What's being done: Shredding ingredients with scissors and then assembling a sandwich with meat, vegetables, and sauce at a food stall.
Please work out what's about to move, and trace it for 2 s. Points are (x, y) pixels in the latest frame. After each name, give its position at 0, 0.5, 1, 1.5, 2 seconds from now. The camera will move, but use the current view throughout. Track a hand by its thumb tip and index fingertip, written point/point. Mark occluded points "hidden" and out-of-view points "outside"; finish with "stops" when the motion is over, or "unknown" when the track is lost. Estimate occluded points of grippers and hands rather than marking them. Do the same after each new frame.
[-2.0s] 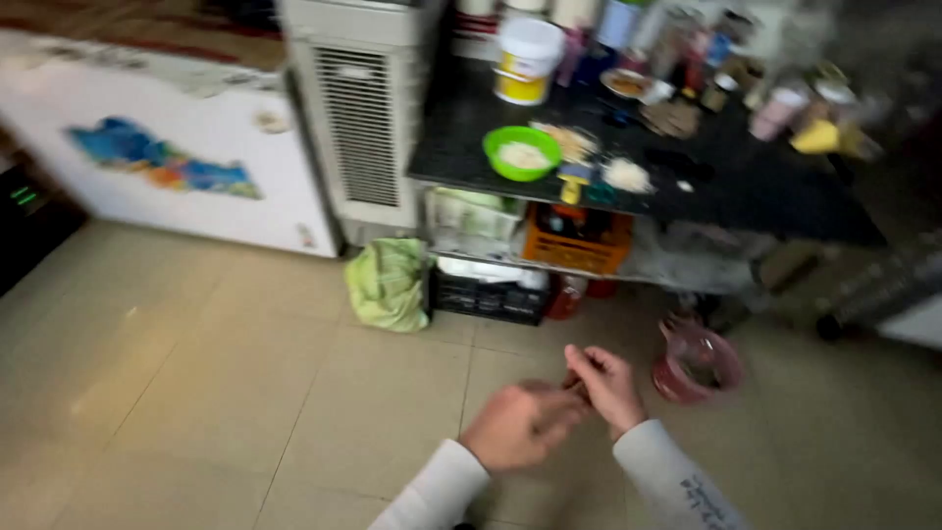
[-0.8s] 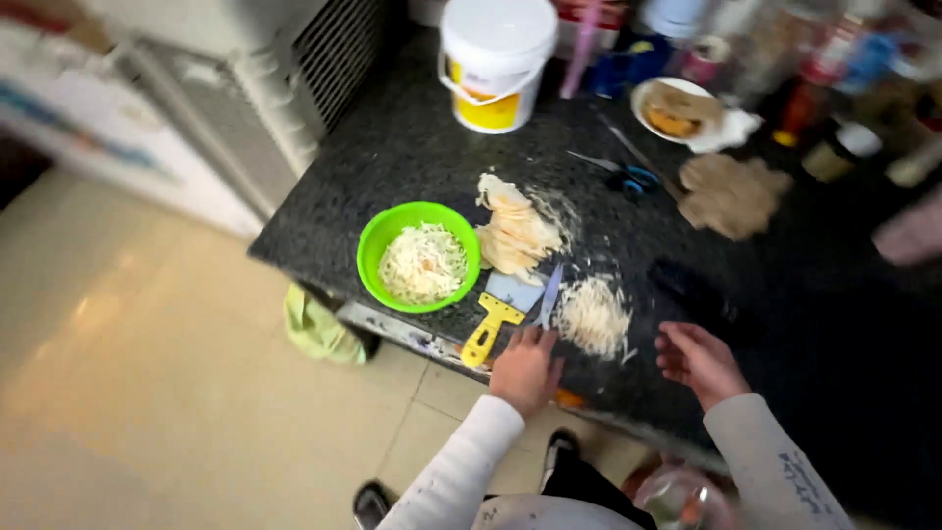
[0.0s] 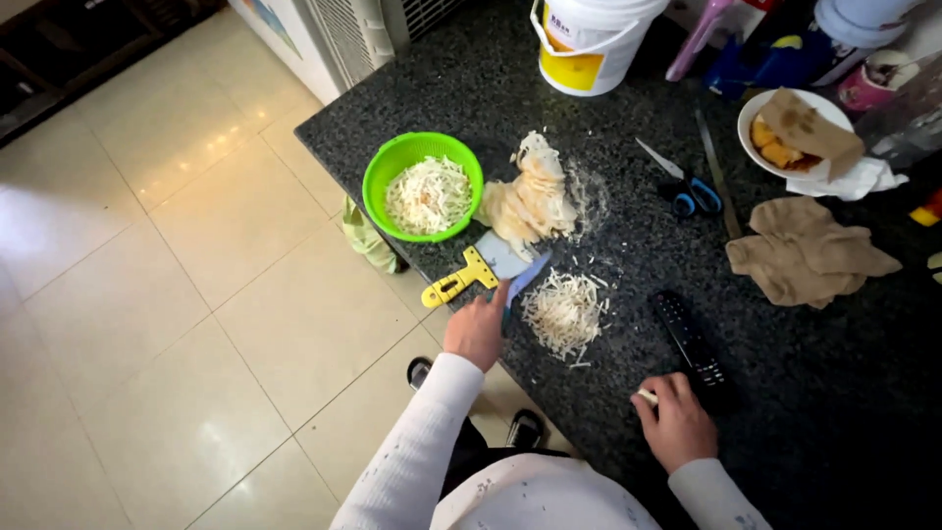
teal-handled scissors: (509, 294) (532, 351) (559, 375) (574, 383) (575, 383)
small pale food slice: (648, 396) (626, 336) (626, 338) (612, 343) (609, 347)
left hand: (491, 334)/(505, 277) (550, 383)/(523, 348) (576, 412)/(558, 381) (583, 419)/(575, 385) (580, 418)/(572, 390)
right hand: (635, 400)/(644, 396) (619, 341)/(617, 328) (618, 339)/(622, 332) (601, 347)/(602, 345) (599, 351)/(599, 351)

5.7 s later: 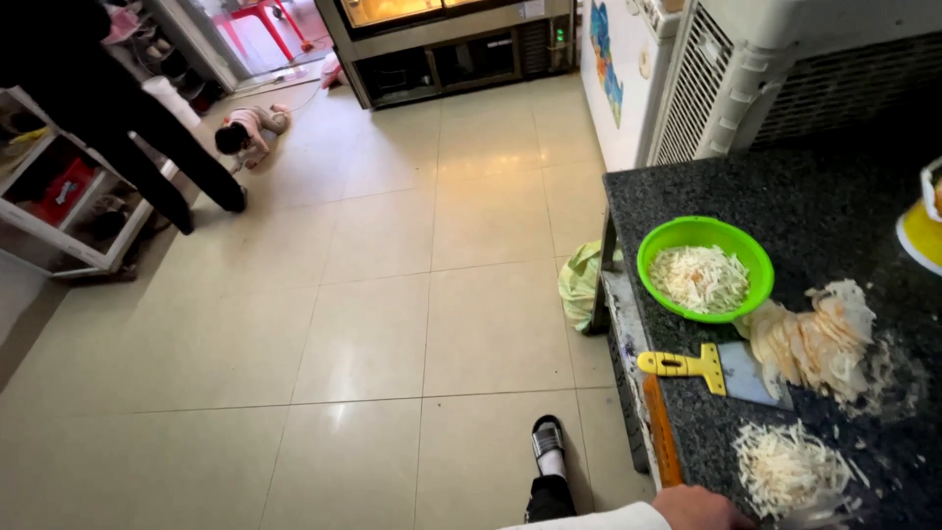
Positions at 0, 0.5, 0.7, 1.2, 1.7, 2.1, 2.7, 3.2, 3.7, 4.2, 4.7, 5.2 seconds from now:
right hand: (775, 476)/(774, 470) outside outside outside outside outside outside outside outside outside stops

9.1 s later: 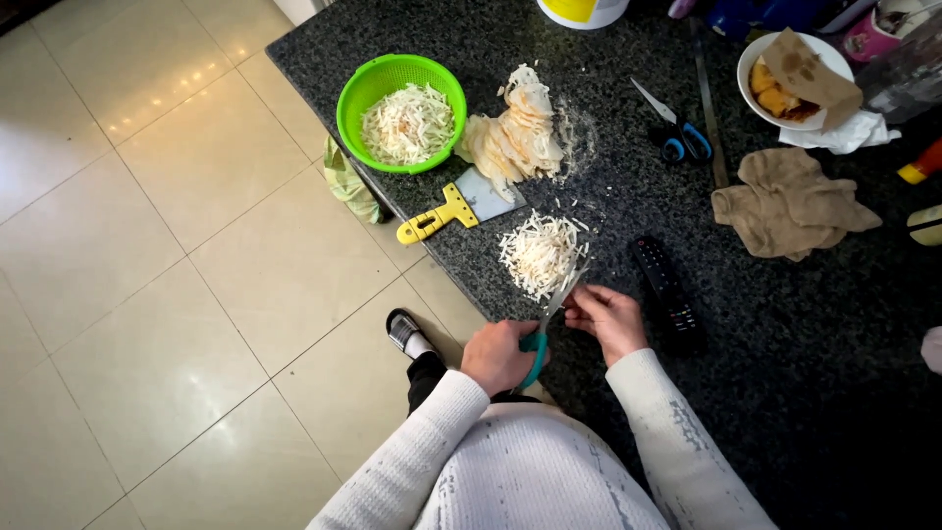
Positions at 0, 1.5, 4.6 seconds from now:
left hand: (553, 357)/(541, 328) (544, 357)/(539, 332) (544, 333)/(542, 299)
right hand: (573, 288)/(571, 290) (572, 291)/(570, 293) (595, 260)/(602, 254)

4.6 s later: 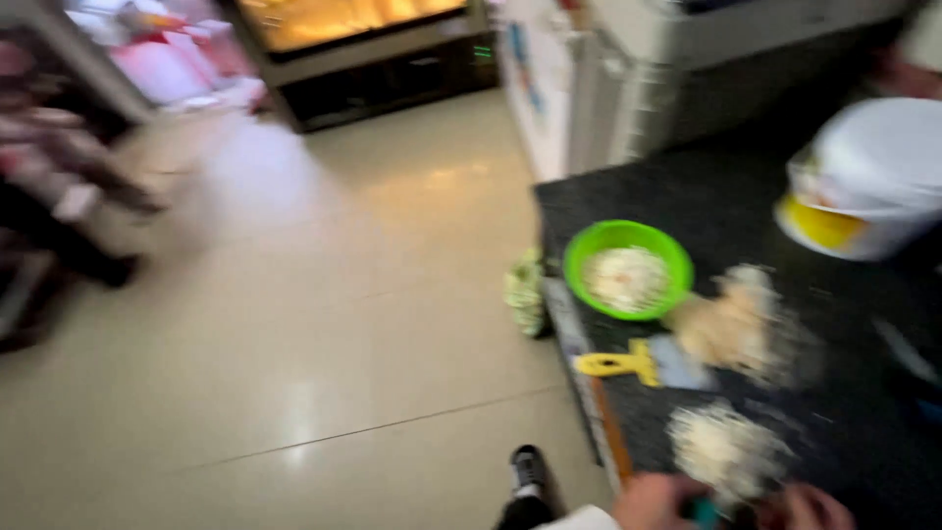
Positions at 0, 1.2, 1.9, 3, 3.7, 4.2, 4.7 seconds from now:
teal-handled scissors: (715, 512) (637, 375) (638, 376) (641, 407) (681, 510) (672, 476) (706, 500)
broad thin pale food slice: hidden (764, 303) (765, 306) (720, 368) (766, 487) (776, 495) (774, 509)
left hand: (703, 529)/(710, 492) (649, 389)/(651, 381) (648, 392)/(650, 377) (654, 429)/(654, 413) outside/(686, 519) (674, 504)/(666, 499) outside/(700, 504)
right hand: (786, 485)/(795, 483) (772, 302)/(792, 307) (770, 309)/(793, 308) (726, 379)/(730, 383) (779, 495)/(791, 498) (781, 488)/(781, 488) (768, 490)/(776, 498)

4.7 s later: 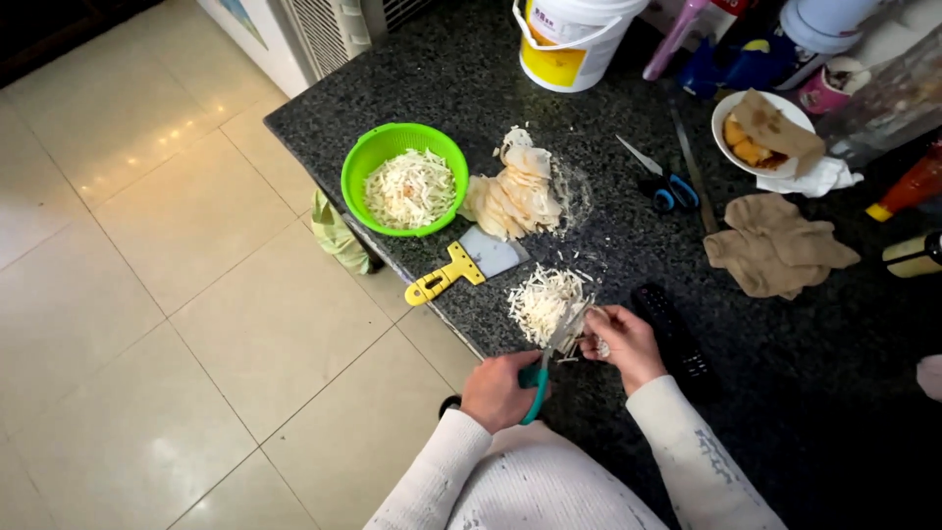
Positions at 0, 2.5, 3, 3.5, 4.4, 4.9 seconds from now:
broad thin pale food slice: (593, 327) hidden hidden (579, 298) (581, 315) (583, 326)
left hand: (557, 386)/(545, 360) (534, 373)/(538, 341) (536, 378)/(538, 346) (537, 379)/(538, 347) (546, 383)/(533, 354) (556, 389)/(540, 362)

